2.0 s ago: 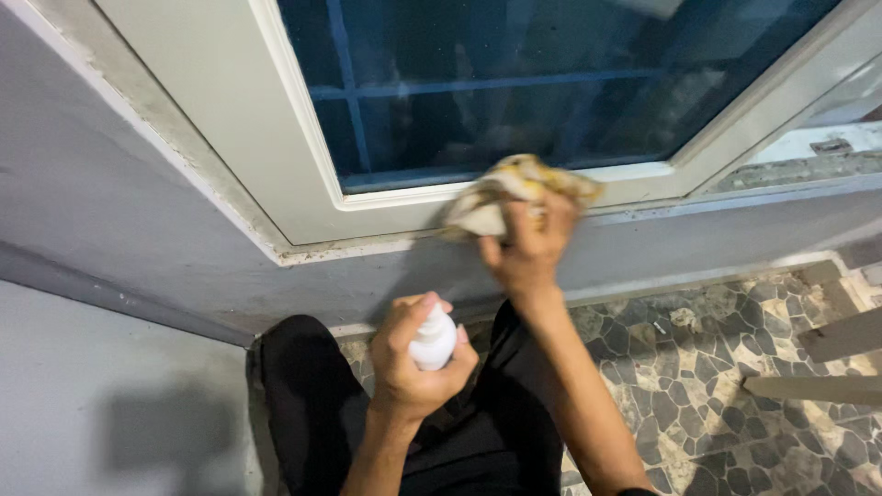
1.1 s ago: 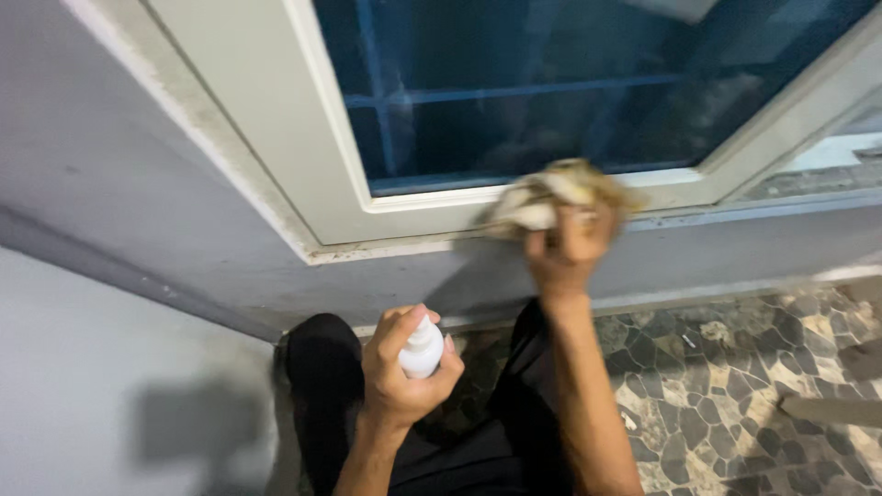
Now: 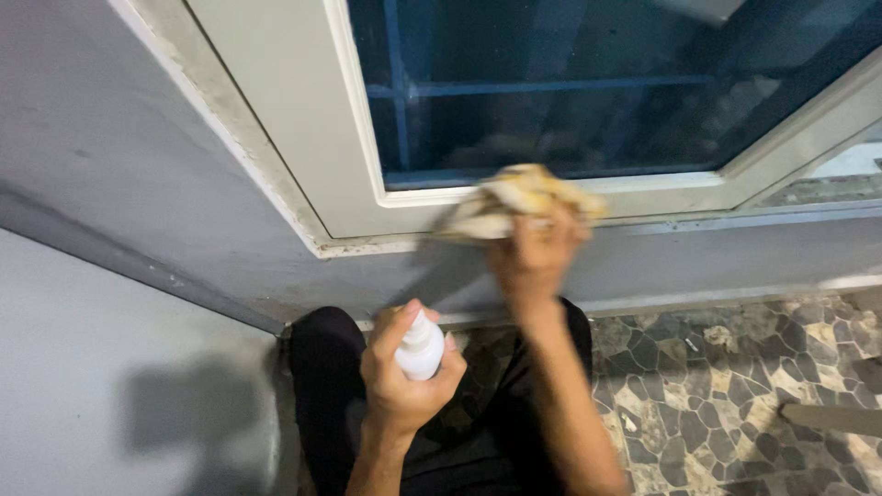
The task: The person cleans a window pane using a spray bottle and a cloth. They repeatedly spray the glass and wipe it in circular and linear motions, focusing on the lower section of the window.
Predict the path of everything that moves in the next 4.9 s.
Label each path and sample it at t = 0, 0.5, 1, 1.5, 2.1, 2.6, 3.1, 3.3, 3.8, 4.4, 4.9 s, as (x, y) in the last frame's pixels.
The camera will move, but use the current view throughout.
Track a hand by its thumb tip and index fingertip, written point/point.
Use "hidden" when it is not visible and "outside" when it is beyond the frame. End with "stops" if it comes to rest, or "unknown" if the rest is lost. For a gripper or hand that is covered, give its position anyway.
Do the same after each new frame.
small white spray bottle: (419, 346) (448, 348) (461, 359) (458, 353) (455, 330) (454, 337) (407, 356) (435, 359) (432, 367) (453, 368) (445, 370)
yellow and white cloth: (524, 203) (479, 207) (555, 208) (633, 205) (589, 207) (538, 206) (674, 196) (543, 203) (539, 199) (541, 202) (628, 196)
left hand: (449, 335)/(409, 305) (477, 337)/(447, 306) (492, 350)/(460, 321) (489, 342)/(457, 307) (481, 318)/(449, 284) (482, 322)/(453, 291) (439, 340)/(387, 318) (463, 344)/(427, 321) (464, 354)/(428, 333) (485, 357)/(452, 328) (475, 359)/(440, 336)
right hand: (494, 229)/(513, 197) (466, 235)/(468, 214) (520, 226)/(541, 201) (607, 225)/(626, 193) (559, 221)/(577, 193) (507, 229)/(524, 204) (648, 213)/(671, 180) (511, 225)/(531, 192) (511, 222)/(524, 196) (504, 219)/(526, 190) (581, 215)/(624, 178)

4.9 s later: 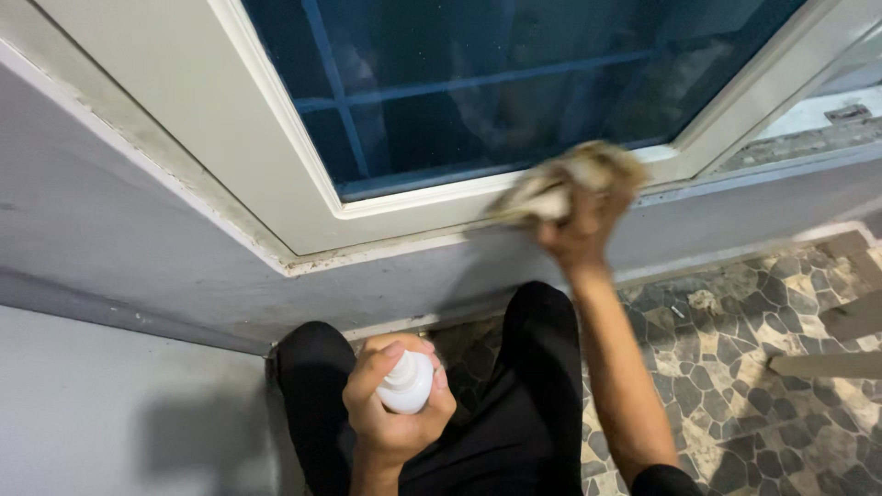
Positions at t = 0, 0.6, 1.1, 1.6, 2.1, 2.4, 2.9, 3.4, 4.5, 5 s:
small white spray bottle: (405, 382) (427, 389) (423, 360) (389, 275) (385, 298) (400, 279) (487, 271) (385, 295) (386, 353) (418, 361)
yellow and white cloth: (573, 182) (457, 213) (560, 188) (598, 175) (438, 209) (603, 181) (601, 182) (604, 182) (603, 179) (480, 206)
left hand: (438, 366)/(393, 350) (463, 373)/(422, 351) (456, 341)/(414, 319) (415, 258)/(379, 224) (412, 280)/(371, 251) (421, 260)/(390, 236) (504, 257)/(490, 225) (408, 271)/(367, 251) (419, 329)/(367, 309) (453, 337)/(405, 314)
right hand: (532, 207)/(567, 165) (437, 248)/(448, 215) (522, 210)/(557, 170) (563, 190)/(591, 158) (419, 241)/(429, 207) (586, 205)/(608, 170) (585, 201)/(605, 168) (586, 204)/(611, 164) (578, 184)/(602, 160) (466, 223)/(471, 200)

